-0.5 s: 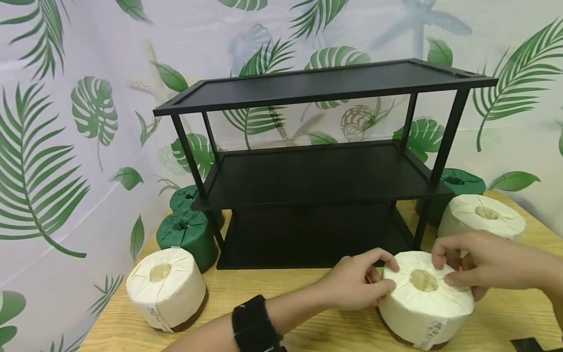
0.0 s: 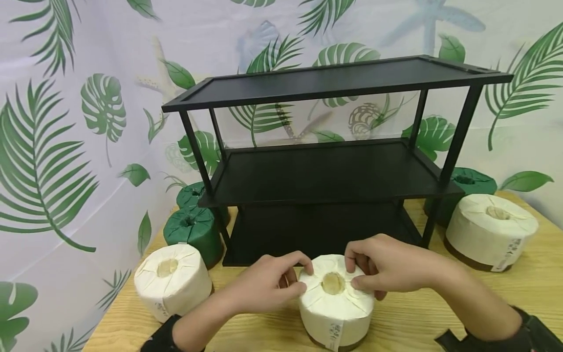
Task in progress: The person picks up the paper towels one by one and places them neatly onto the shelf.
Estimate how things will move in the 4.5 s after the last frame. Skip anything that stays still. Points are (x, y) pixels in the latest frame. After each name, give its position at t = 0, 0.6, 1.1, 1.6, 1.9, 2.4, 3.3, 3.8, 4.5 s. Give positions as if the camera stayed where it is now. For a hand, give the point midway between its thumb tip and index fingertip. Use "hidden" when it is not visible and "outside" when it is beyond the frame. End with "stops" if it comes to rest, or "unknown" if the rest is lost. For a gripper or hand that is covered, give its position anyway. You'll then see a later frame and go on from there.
cream-wrapped paper roll: (335, 301) (321, 300) (320, 302) stops
left hand: (316, 272) (306, 277) (306, 276) (302, 277) (305, 287) (300, 283) (302, 287) (297, 277) (306, 289)
right hand: (355, 271) (346, 269) (343, 271) (343, 260) (343, 266) (346, 275) (341, 268) (346, 278) (335, 265)

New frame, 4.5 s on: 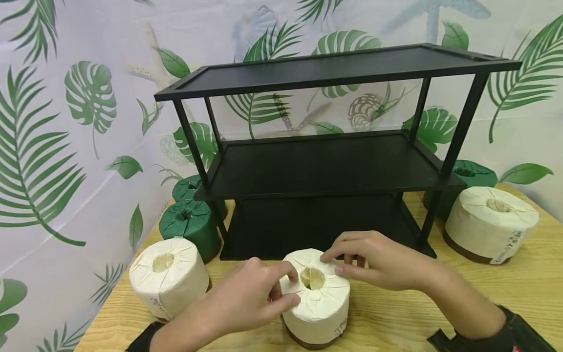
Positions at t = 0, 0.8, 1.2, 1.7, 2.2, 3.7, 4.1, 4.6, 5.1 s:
left hand: (304, 283) (301, 276) (298, 273) (302, 285) (298, 278) (297, 281) (264, 232) (226, 202) (226, 202)
right hand: (334, 259) (339, 267) (340, 268) (332, 265) (335, 260) (337, 268) (336, 267) (321, 301) (322, 303)

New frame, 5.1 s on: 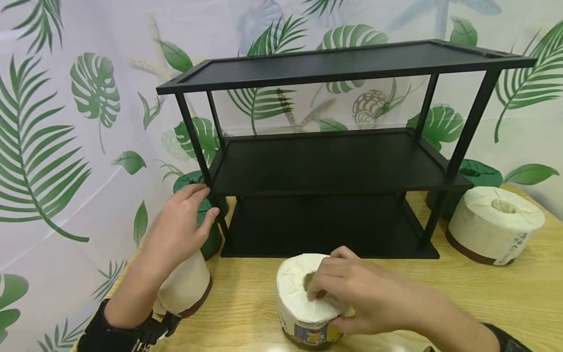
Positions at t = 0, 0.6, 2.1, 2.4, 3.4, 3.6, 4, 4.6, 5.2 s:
cream-wrapped paper roll: (311, 299) (286, 255) (258, 215) (257, 214) (262, 214) stops
cream-wrapped paper roll: (176, 279) (176, 279) (176, 279) (176, 279) (177, 273) (191, 276) (257, 279) (313, 282) (313, 282)
left hand: (229, 198) (229, 198) (229, 198) (218, 201) (171, 255) (185, 258) (247, 259) (298, 260) (299, 266)
right hand: (327, 300) (302, 253) (267, 199) (260, 210) (209, 246) (221, 249) (282, 252) (334, 252) (334, 249)

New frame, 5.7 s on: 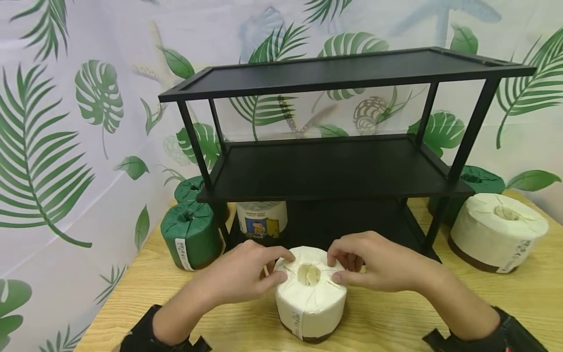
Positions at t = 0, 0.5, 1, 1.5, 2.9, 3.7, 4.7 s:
left hand: (298, 262) (303, 280) (297, 268) (300, 280) (300, 278) (294, 269) (298, 270)
right hand: (336, 263) (331, 254) (336, 265) (331, 256) (325, 253) (332, 254) (339, 269)

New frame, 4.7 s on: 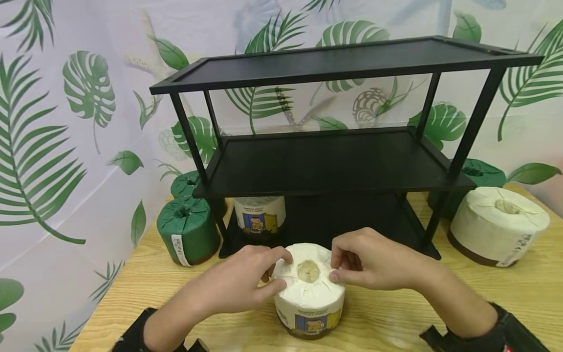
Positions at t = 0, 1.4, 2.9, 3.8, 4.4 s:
cream-wrapped paper roll: (309, 290) (316, 267) (325, 221) (323, 216) (323, 216)
left hand: (296, 266) (222, 182) (221, 181) (236, 195) (367, 266)
right hand: (337, 265) (317, 250) (337, 227) (396, 220) (487, 177)

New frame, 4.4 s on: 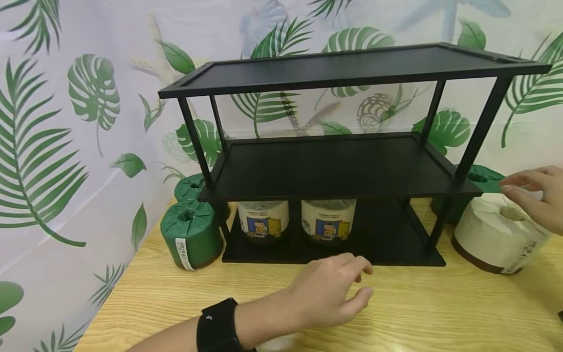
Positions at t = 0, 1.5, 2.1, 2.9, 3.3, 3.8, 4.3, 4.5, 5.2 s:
cream-wrapped paper roll: (501, 234) (510, 284) (404, 306) (327, 302) (328, 301) (325, 301) (322, 302) (321, 302) (318, 296)
left hand: (373, 272) (491, 272) (377, 280) (309, 271) (305, 274) (310, 277) (305, 286) (311, 293) (301, 282)

